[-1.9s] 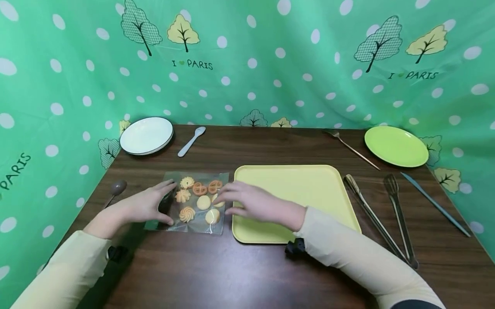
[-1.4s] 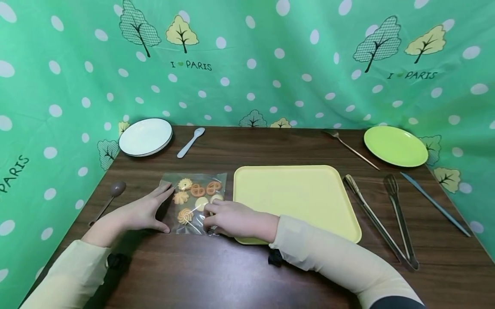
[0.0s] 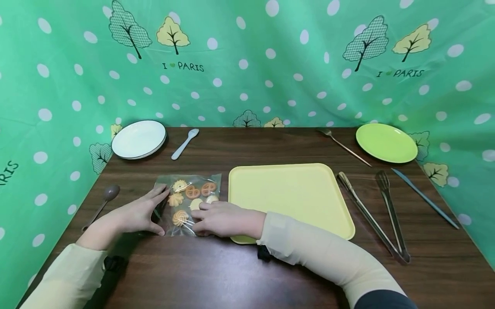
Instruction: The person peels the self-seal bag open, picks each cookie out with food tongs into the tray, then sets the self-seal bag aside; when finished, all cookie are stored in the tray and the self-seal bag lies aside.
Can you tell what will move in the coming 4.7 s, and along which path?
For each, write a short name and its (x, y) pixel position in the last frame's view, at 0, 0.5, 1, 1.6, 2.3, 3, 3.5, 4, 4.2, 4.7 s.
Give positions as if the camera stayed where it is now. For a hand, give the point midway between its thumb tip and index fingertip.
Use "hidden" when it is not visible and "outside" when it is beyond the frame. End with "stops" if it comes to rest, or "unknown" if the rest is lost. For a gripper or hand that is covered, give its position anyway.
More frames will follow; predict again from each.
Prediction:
right hand: (208, 235) (219, 229) (212, 218) (223, 217) (216, 209) (215, 198) (219, 196) (232, 191) (231, 187) (231, 209)

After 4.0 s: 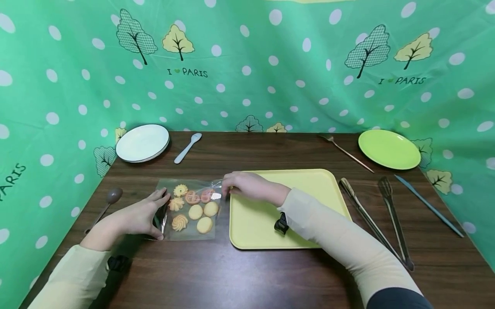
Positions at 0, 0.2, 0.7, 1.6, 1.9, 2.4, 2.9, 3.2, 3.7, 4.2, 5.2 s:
metal food tongs: (382, 222) (382, 222) (382, 222) (382, 222) (382, 222) (382, 222) (380, 221) (380, 207) (313, 191) (254, 200) (238, 199)
right hand: (234, 195) (233, 191) (233, 213) (238, 213) (257, 215) (391, 209) (398, 227) (400, 211) (330, 198) (275, 205) (258, 204)

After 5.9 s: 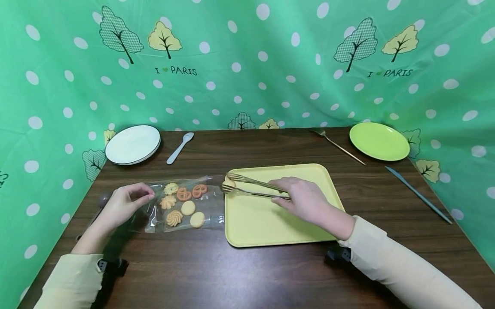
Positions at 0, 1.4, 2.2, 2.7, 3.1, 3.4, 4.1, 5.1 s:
metal food tongs: (259, 188) (235, 190) (226, 190) (226, 192) (234, 192) (254, 190) (295, 190) (247, 196)
round pale cookie: (229, 185) (245, 182) stops
brown pretzel cookie: (200, 191) (200, 191) (200, 189) (200, 190) (208, 189) (226, 184) (267, 182) (267, 181)
right hand: (278, 192) (258, 193) (247, 193) (243, 197) (252, 197) (273, 195) (314, 196) (266, 200)

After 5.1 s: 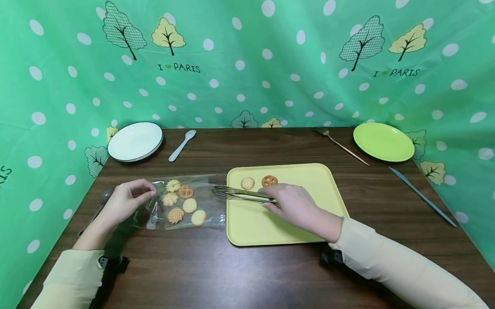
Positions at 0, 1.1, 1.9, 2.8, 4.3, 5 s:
metal food tongs: (250, 196) (227, 212) (272, 193) (323, 191) (221, 201) (224, 200)
round pale cookie: (199, 217) (199, 215) (240, 192) (292, 181) stops
right hand: (269, 200) (251, 213) (294, 199) (344, 198) (241, 203) (244, 202)

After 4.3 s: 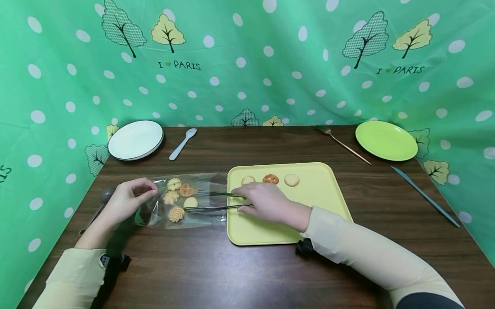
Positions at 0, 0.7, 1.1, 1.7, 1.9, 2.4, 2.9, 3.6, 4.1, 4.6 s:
metal food tongs: (221, 201) (224, 200) (253, 196) (283, 205) (281, 204) (253, 194) (222, 194) (214, 195) (214, 198) (210, 198)
round pale cookie: (190, 203) (195, 203) (222, 197) (251, 200) stops
right hand: (242, 203) (245, 201) (275, 201) (304, 210) (302, 210) (273, 199) (242, 196) (231, 198) (232, 201) (229, 203)

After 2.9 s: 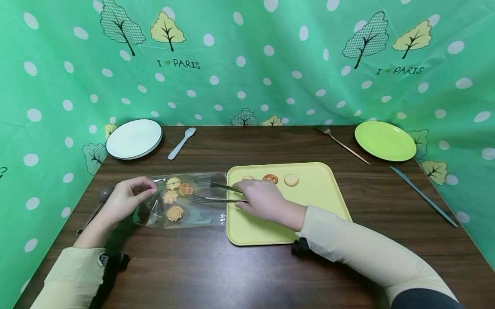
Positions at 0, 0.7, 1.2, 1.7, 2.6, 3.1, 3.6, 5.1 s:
metal food tongs: (221, 194) (213, 195) (214, 197) (209, 198) (267, 200) (304, 211) (286, 202) (196, 194)
brown pretzel cookie: (186, 189) (186, 190) (185, 196) (183, 196) (236, 192) (273, 198) stops
right hand: (241, 196) (231, 198) (232, 201) (229, 203) (289, 207) (326, 218) (308, 211) (214, 198)

